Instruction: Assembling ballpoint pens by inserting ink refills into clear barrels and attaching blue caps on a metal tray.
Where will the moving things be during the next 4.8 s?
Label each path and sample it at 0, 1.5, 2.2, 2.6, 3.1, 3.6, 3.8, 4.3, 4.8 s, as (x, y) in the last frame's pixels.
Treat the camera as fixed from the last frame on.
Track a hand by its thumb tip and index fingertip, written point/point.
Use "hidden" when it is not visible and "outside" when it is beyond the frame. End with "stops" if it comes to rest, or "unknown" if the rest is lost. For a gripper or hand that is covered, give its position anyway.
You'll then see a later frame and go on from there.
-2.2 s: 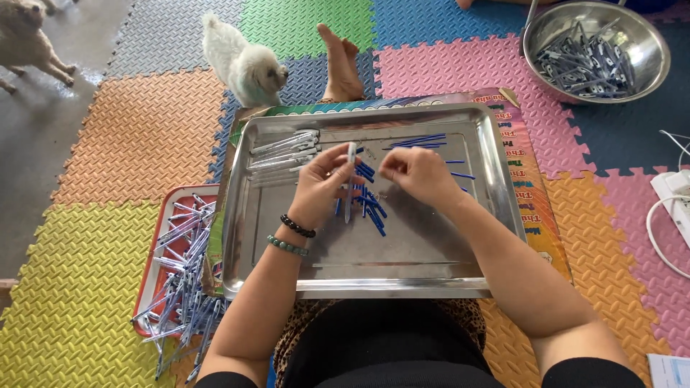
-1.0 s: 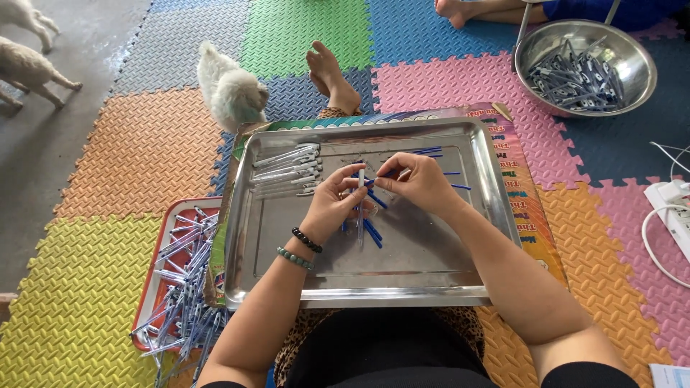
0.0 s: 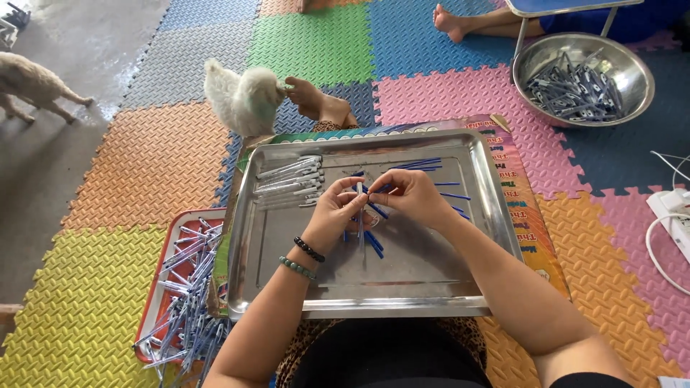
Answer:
clear pen barrel with white clip: (360, 220) (366, 225) (361, 219) (361, 221) (366, 209) stops
short blue pen cap: (375, 191) (387, 171) (381, 173) (384, 177) (390, 171) (392, 172) (390, 172) (386, 175) hidden
left hand: (364, 196)/(361, 180) (373, 204)/(374, 185) (366, 199)/(371, 188) (368, 201)/(370, 191) stops
right hand: (371, 201)/(372, 191) (388, 166)/(392, 151) (380, 175)/(381, 160) (379, 179)/(382, 167) (392, 163)/(395, 157) (395, 161)/(395, 160) (396, 158)/(395, 156) (391, 165)/(385, 162) (388, 172)/(385, 178)

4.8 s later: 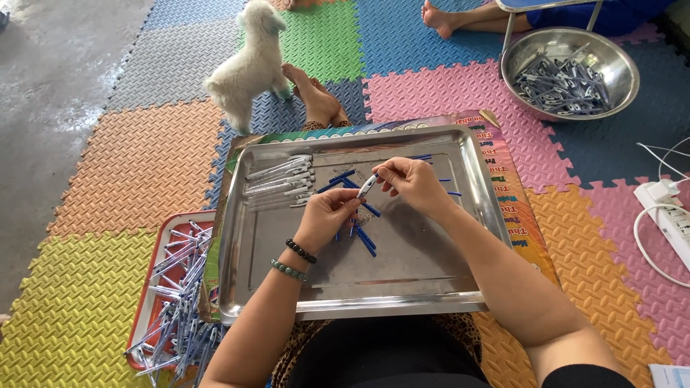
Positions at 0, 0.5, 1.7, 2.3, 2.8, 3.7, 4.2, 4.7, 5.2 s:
right hand: (380, 170)/(377, 176) (382, 172)/(380, 181) (382, 172)/(388, 186) (385, 174)/(388, 184) (383, 174)/(388, 184) (376, 173)/(384, 187) (379, 179)/(386, 186) (380, 177)/(381, 180) (383, 173)/(381, 180)

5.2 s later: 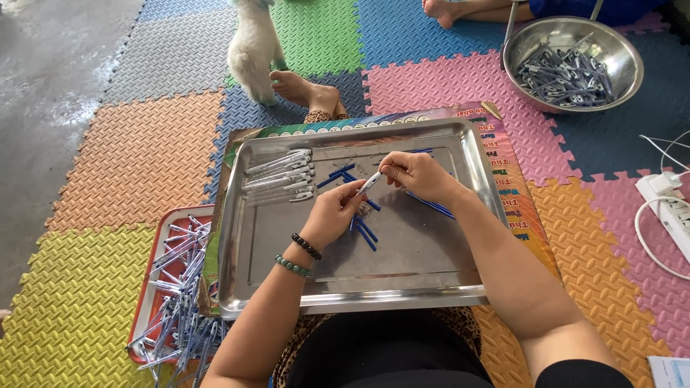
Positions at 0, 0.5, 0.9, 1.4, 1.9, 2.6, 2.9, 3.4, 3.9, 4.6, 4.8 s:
clear pen barrel with white clip: (357, 195) (359, 190) (359, 195) (361, 193) (357, 191) (361, 206) (366, 217) (366, 214) (361, 208) (363, 208) (361, 201)
short blue pen cap: hidden hidden hidden hidden (411, 143) (384, 160) (385, 165) (394, 167) (398, 165) (385, 161) (390, 157)
thin blue ink refill: hidden hidden hidden hidden (390, 158) (372, 183) (377, 186) (377, 170) hidden hidden hidden
left hand: (358, 199)/(364, 183) (353, 199)/(360, 187) (356, 201)/(363, 188) (361, 202)/(363, 189) (357, 196)/(360, 186) (363, 204)/(367, 168) (366, 214)/(373, 177) (365, 211)/(370, 175) (362, 203)/(365, 174) (362, 205)/(369, 183) (359, 198)/(366, 177)
right hand: (384, 166)/(382, 174) (385, 162)/(385, 169) (383, 162)/(387, 174) (379, 155)/(385, 169) (423, 120)/(424, 134) (395, 139)/(387, 141) (393, 140)/(390, 145) (389, 145)/(390, 147) (395, 143)/(390, 144) (392, 139)/(388, 142) (400, 133)/(396, 138)

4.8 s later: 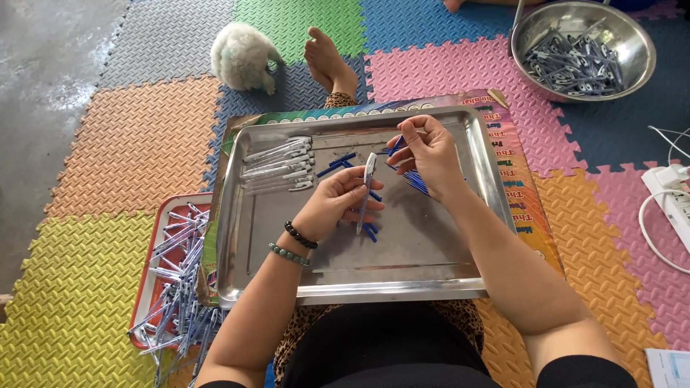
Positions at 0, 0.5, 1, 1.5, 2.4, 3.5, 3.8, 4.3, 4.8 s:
clear pen barrel with white clip: (365, 192) (367, 196) (370, 198) (369, 196) (364, 194) (316, 167) (168, 209) hidden hidden
left hand: (364, 188)/(371, 167) (367, 194)/(373, 174) (368, 194)/(375, 176) (367, 193)/(374, 175) (364, 191)/(371, 175) (318, 177)/(319, 152) (180, 220)/(169, 206) (207, 187)/(198, 167) (297, 194)/(296, 186)
right hand: (407, 122)/(402, 127) (393, 135)/(395, 128) (389, 140)/(388, 135) (388, 142)/(387, 140) (383, 152)/(381, 159) (400, 139)/(397, 138) (392, 170)/(391, 166) (386, 187)/(387, 187) (394, 189)/(396, 187)

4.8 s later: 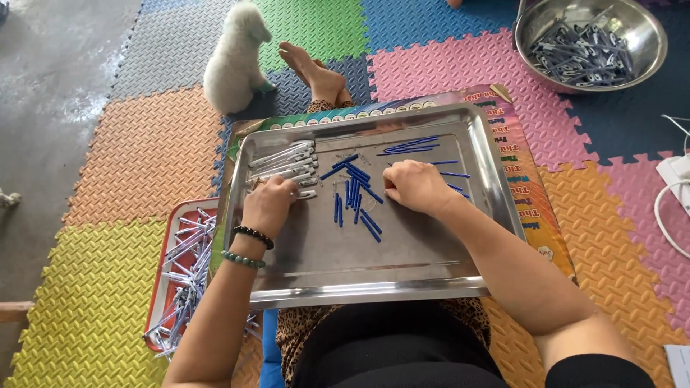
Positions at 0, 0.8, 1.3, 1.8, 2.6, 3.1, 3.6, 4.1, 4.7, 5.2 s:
clear pen barrel with white clip: (289, 196) (361, 202) (359, 202) (358, 199) (348, 195) (351, 200) (355, 207) (356, 208) (356, 204) (335, 187)
thin blue ink refill: hidden hidden hidden hidden (418, 165) (387, 143) (386, 140) (388, 139) (370, 150) hidden
left hand: (293, 199)/(292, 191) (360, 192)/(363, 171) (359, 193)/(363, 172) (357, 192)/(362, 172) (347, 185)/(349, 162) (350, 189)/(352, 169) (356, 195)/(361, 177) (361, 199)/(365, 179) (358, 196)/(362, 176) (334, 175)/(333, 157)
right hand: (389, 189)/(391, 187) (371, 155)/(375, 150) (370, 158)/(374, 154) (370, 161)/(370, 161) (421, 166)/(425, 163) (387, 147)/(382, 136) (381, 141)/(380, 137) (387, 136)/(385, 132) (369, 155)/(373, 128) (361, 181)/(364, 180)

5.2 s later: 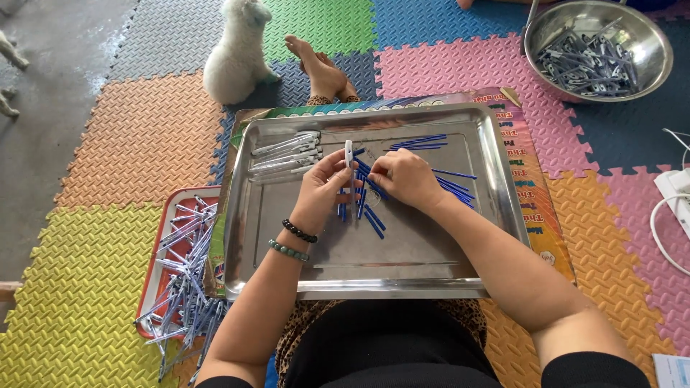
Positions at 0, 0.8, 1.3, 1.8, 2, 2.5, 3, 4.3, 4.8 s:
clear pen barrel with white clip: (350, 180) (360, 195) (361, 196) (362, 195) (363, 195) (361, 194) (367, 189) (370, 185) (370, 183)
short blue pen cap: (373, 184) (391, 150) (392, 151) (387, 154) (388, 156) (385, 155) (387, 152) (394, 149) hidden
left hand: (348, 169)/(348, 150) (362, 187)/(368, 166) (364, 188)/(371, 168) (367, 189)/(373, 169) (366, 188)/(373, 169) (365, 188)/(372, 168) (364, 188)/(372, 171) stops
right hand: (374, 176)/(377, 175) (394, 143)/(394, 144) (387, 154)/(390, 141) (392, 145)/(392, 144) (393, 142)/(394, 143) (389, 144)/(389, 145) (393, 141)/(387, 145) (396, 139)/(395, 145) (393, 145)/(390, 152)

